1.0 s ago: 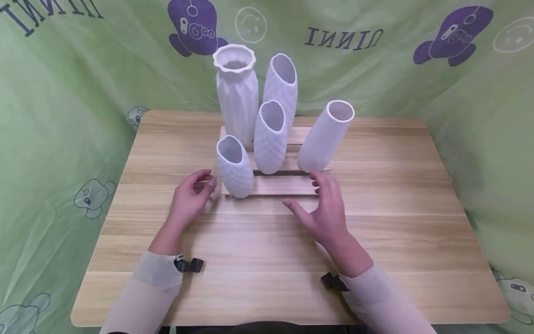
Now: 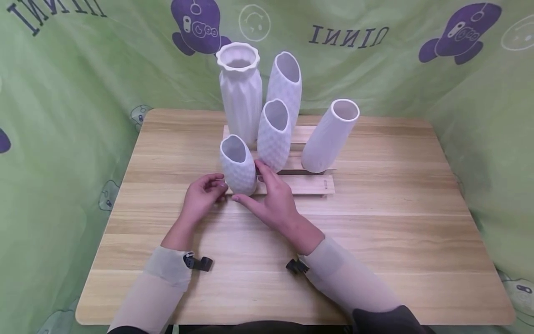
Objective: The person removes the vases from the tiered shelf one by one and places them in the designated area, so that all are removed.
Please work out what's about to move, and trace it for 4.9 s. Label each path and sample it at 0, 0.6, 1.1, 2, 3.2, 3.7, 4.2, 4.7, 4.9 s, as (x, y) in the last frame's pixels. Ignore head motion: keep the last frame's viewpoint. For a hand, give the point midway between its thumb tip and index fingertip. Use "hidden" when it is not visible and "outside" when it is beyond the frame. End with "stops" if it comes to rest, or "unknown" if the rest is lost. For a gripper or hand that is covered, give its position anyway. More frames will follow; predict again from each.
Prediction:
small white diamond-textured vase: (239, 165) (238, 164) (242, 169) (277, 181) (339, 181) (357, 177) (371, 166) (373, 157) (376, 152)
right hand: (243, 179) (243, 173) (245, 178) (277, 192) (337, 192) (354, 189) (368, 176) (370, 165) (372, 159)

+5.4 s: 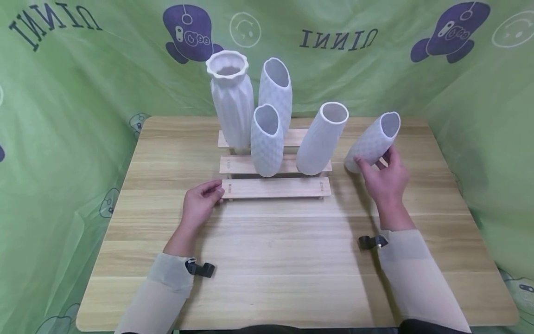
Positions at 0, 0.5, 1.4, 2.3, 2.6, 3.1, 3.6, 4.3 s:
right hand: (371, 149) (372, 142) (373, 140) (380, 142) (380, 143) (370, 144) (346, 147) (319, 146)

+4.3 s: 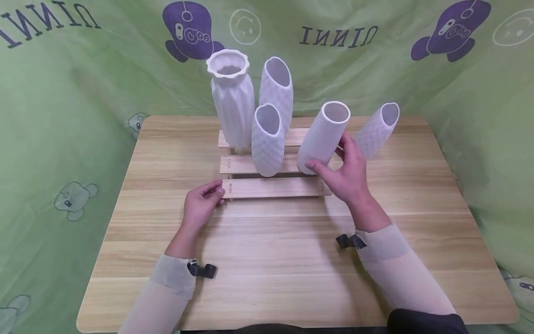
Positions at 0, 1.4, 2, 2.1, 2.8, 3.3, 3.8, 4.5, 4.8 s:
smooth white tapered vase: (323, 138) (326, 141) (336, 143) (338, 143) (357, 146) (368, 148) (379, 151) (390, 154) (395, 155)
right hand: (320, 145) (322, 146) (332, 149) (334, 150) (352, 152) (363, 154) (374, 156) (387, 158) (391, 157)

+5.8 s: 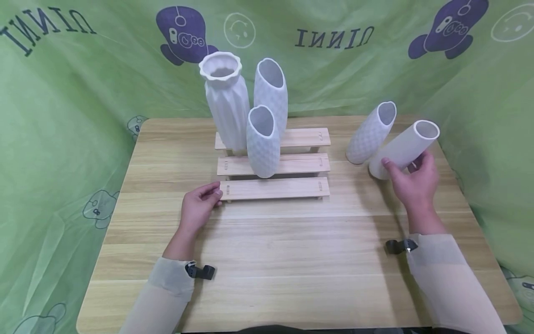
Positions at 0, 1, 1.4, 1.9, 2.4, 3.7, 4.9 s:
smooth white tapered vase: (404, 149) (405, 139) stops
right hand: (403, 152) (405, 140) (405, 140) (407, 140) (412, 145) (383, 148) (327, 147)

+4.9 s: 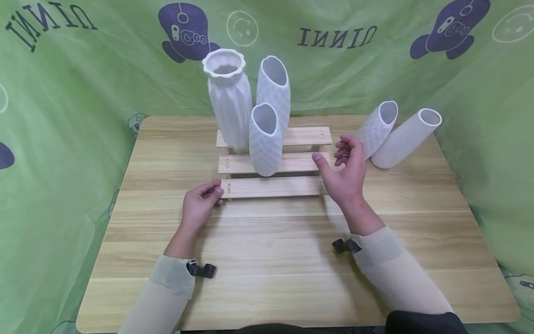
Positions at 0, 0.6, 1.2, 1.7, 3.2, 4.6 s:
white diamond-textured vase: (265, 140) (265, 140) (265, 140) (266, 139) (275, 148) (311, 156)
right hand: (329, 146) (299, 151) (273, 155) (266, 152) (275, 161) (310, 170)

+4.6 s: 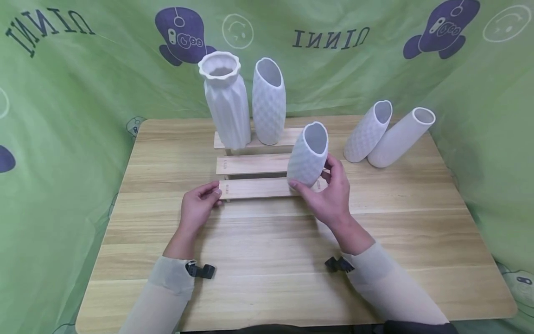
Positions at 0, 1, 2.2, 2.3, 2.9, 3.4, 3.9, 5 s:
white diamond-textured vase: (308, 156) (329, 156) (357, 156) (358, 156) (364, 155) stops
right hand: (306, 170) (327, 168) (354, 167) (356, 167) (362, 163) stops

